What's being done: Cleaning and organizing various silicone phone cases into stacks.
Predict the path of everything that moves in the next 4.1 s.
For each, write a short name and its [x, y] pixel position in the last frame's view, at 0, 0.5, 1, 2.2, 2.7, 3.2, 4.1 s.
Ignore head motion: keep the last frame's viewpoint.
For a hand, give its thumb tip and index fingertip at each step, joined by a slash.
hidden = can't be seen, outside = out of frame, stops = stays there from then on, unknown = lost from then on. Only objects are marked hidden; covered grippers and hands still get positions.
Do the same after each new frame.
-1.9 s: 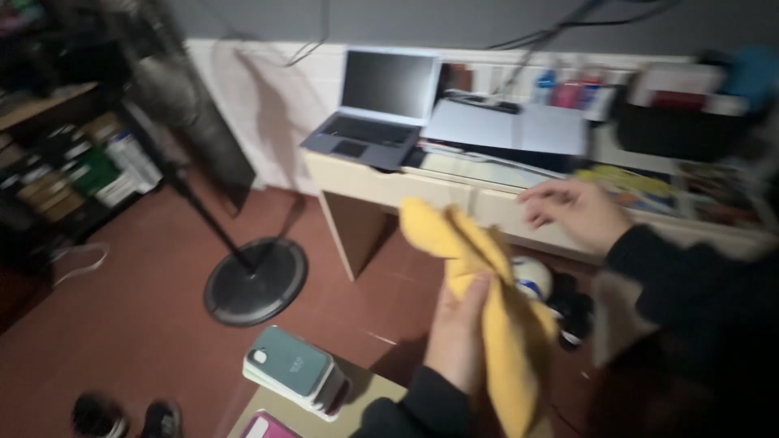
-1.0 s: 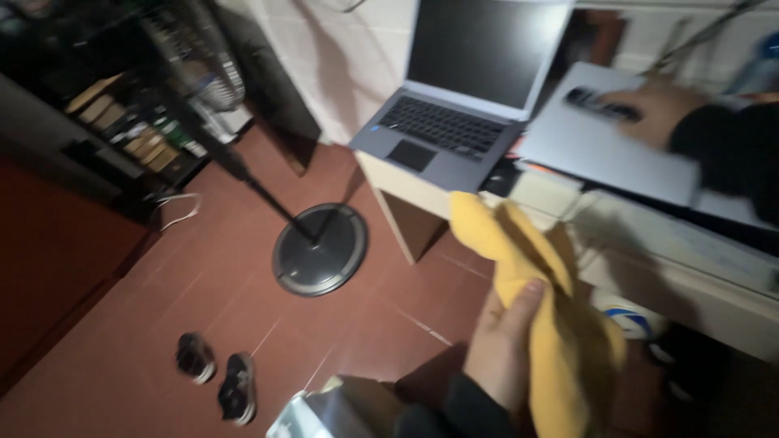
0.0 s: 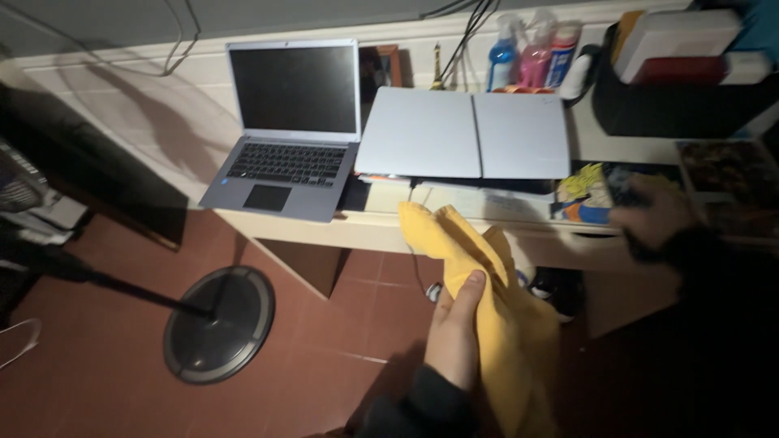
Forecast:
yellow cleaning cloth: [497, 304] [465, 347] outside outside outside outside outside
black remote control: [631, 207] [618, 174] [588, 210] stops
left hand: [472, 279]/[484, 264] [426, 325]/[456, 308] outside outside outside outside outside
right hand: [611, 217]/[624, 190] [602, 192]/[618, 170] [508, 385]/[487, 373] outside outside outside outside

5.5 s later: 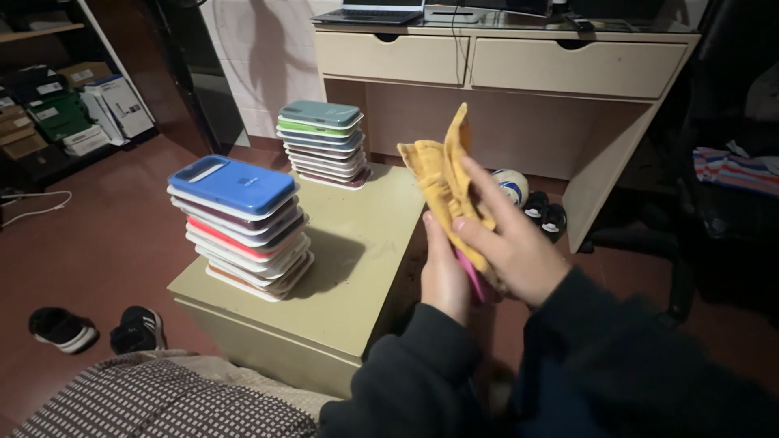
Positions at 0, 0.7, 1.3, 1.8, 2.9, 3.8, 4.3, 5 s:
yellow cleaning cloth: [450, 189] [487, 153] [502, 158] [459, 189] [569, 62] outside outside outside
black remote control: [582, 24] [582, 24] [582, 24] [582, 24] hidden [636, 27] outside [627, 64]
pink packaged phone case: [469, 268] [480, 237] [494, 201] [503, 276] [533, 38] outside outside outside
left hand: [423, 217]/[459, 204] [490, 212]/[495, 185] [494, 217]/[499, 190] [439, 193]/[485, 184] [536, 43]/[542, 49] outside outside outside
right hand: [457, 222]/[455, 170] [489, 175]/[493, 138] [505, 167]/[501, 157] [489, 222]/[476, 178] unknown

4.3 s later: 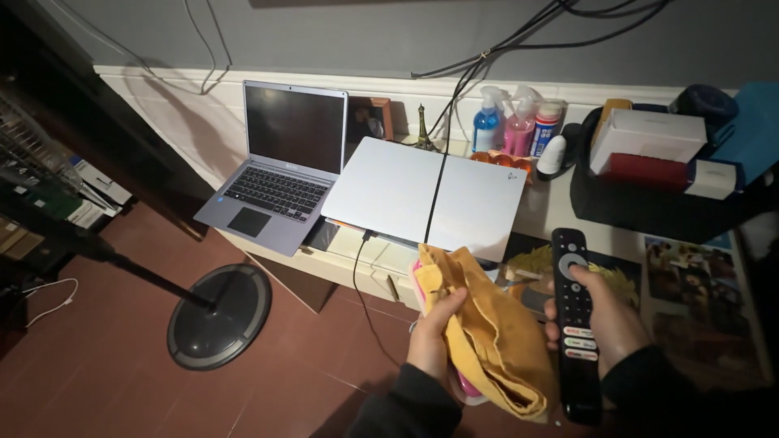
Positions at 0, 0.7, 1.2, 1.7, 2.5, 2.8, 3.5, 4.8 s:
yellow cleaning cloth: [484, 331] [455, 363] [432, 363] [401, 370] outside outside outside outside
black remote control: [576, 324] [571, 264] [536, 247] [517, 262] hidden hidden hidden hidden
pink packaged phone case: [448, 335] [409, 366] [392, 369] [368, 378] outside outside outside outside
left hand: [459, 292]/[478, 288] [423, 323]/[435, 307] [404, 330]/[415, 312] [375, 341]/[393, 315] outside outside outside outside
right hand: [575, 270]/[548, 292] [565, 248]/[585, 245] [543, 244]/[555, 227] [432, 317]/[424, 288] outside outside outside outside

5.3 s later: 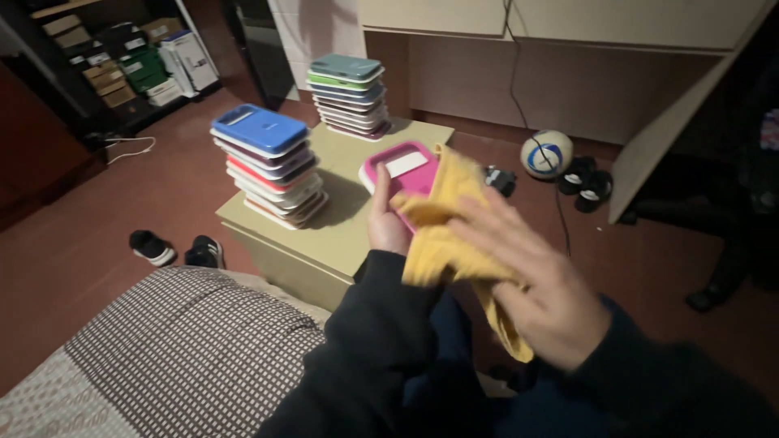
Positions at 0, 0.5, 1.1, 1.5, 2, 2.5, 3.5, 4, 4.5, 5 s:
yellow cleaning cloth: [453, 231] [451, 155] [433, 126] [442, 135] [411, 124] [390, 126] [400, 148] [403, 224] [427, 208] [439, 204]
pink packaged phone case: [408, 183] [486, 248] [495, 251] hidden hidden hidden [404, 214] [359, 178] [383, 198] [395, 209]
left hand: [376, 173]/[412, 167] [422, 173]/[479, 152] [413, 156]/[445, 128] [396, 131]/[427, 98] [387, 152]/[431, 130] [363, 146]/[405, 107] [388, 160]/[396, 139] [345, 168]/[384, 160] [353, 153]/[410, 144] [352, 156]/[387, 148]
right hand: [504, 275]/[458, 216] [463, 179]/[445, 133] [440, 140]/[436, 91] [446, 166]/[429, 133] [428, 157]/[413, 115] [412, 156]/[407, 97] [418, 177]/[413, 130] [417, 253]/[396, 192] [502, 240]/[416, 202] [510, 236]/[430, 206]

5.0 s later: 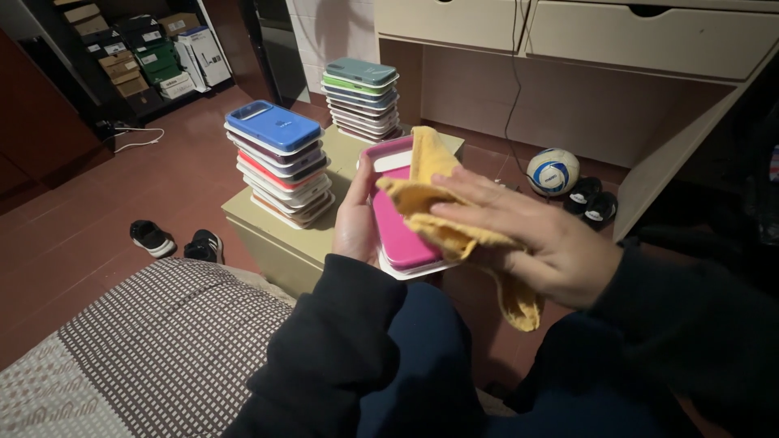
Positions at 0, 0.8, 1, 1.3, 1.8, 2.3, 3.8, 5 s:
yellow cleaning cloth: [444, 209] [398, 178] [395, 156] [391, 164] [415, 153] [475, 171] [483, 134] [461, 256]
pink packaged phone case: [399, 213] [431, 263] [459, 268] [443, 265] [470, 272] [449, 222] [476, 211] [273, 109]
left hand: [361, 158]/[396, 153] [376, 173]/[418, 157] [396, 177]/[453, 159] [377, 187]/[433, 160] [403, 197]/[456, 174] [419, 177]/[438, 178] [462, 178]/[432, 146] [293, 118]/[257, 113]
right hand: [513, 245]/[436, 210] [415, 225]/[383, 169] [419, 187]/[398, 134] [412, 193]/[410, 139] [425, 173]/[429, 132] [468, 160]/[443, 169] [479, 196]/[466, 180] [479, 194]/[447, 204]

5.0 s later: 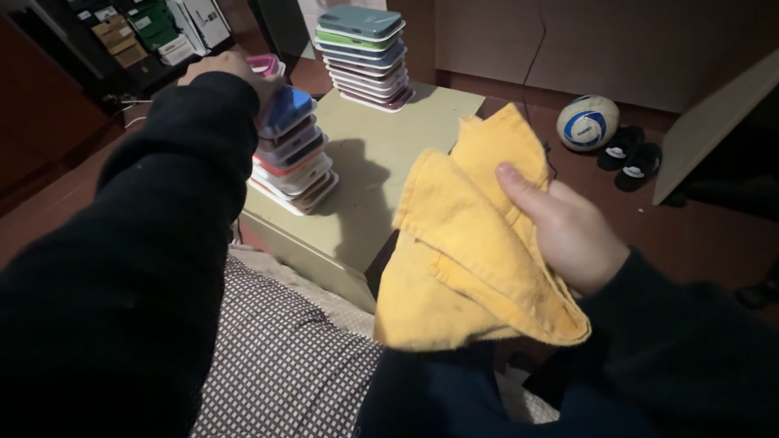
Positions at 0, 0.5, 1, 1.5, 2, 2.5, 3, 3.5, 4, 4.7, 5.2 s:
yellow cleaning cloth: [481, 243] [560, 175] [508, 171] [468, 89] [420, 114] [434, 104] [428, 63] [428, 63] [428, 63] [428, 63] hidden
pink packaged phone case: [258, 71] [222, 87] [222, 87] [222, 87] [222, 87] [245, 38] [272, 118] [246, 80] [255, 54] stops
left hand: [281, 80]/[241, 76] [489, 198]/[498, 211] [452, 185]/[457, 185] [385, 205]/[393, 201] [471, 127]/[484, 133] outside/[277, 5] [227, 139]/[236, 153] [209, 74]/[236, 117] [211, 166]/[243, 191] [242, 147]/[278, 148] [228, 136]/[265, 139]
right hand: [504, 167]/[463, 180] [596, 99]/[535, 109] [533, 184]/[522, 155] [482, 72]/[471, 60] [450, 80]/[451, 68] [438, 29]/[435, 40] [275, 75]/[280, 94] [268, 72]/[254, 87] [288, 73]/[300, 110] [285, 98]/[280, 129] [274, 77]/[268, 115]

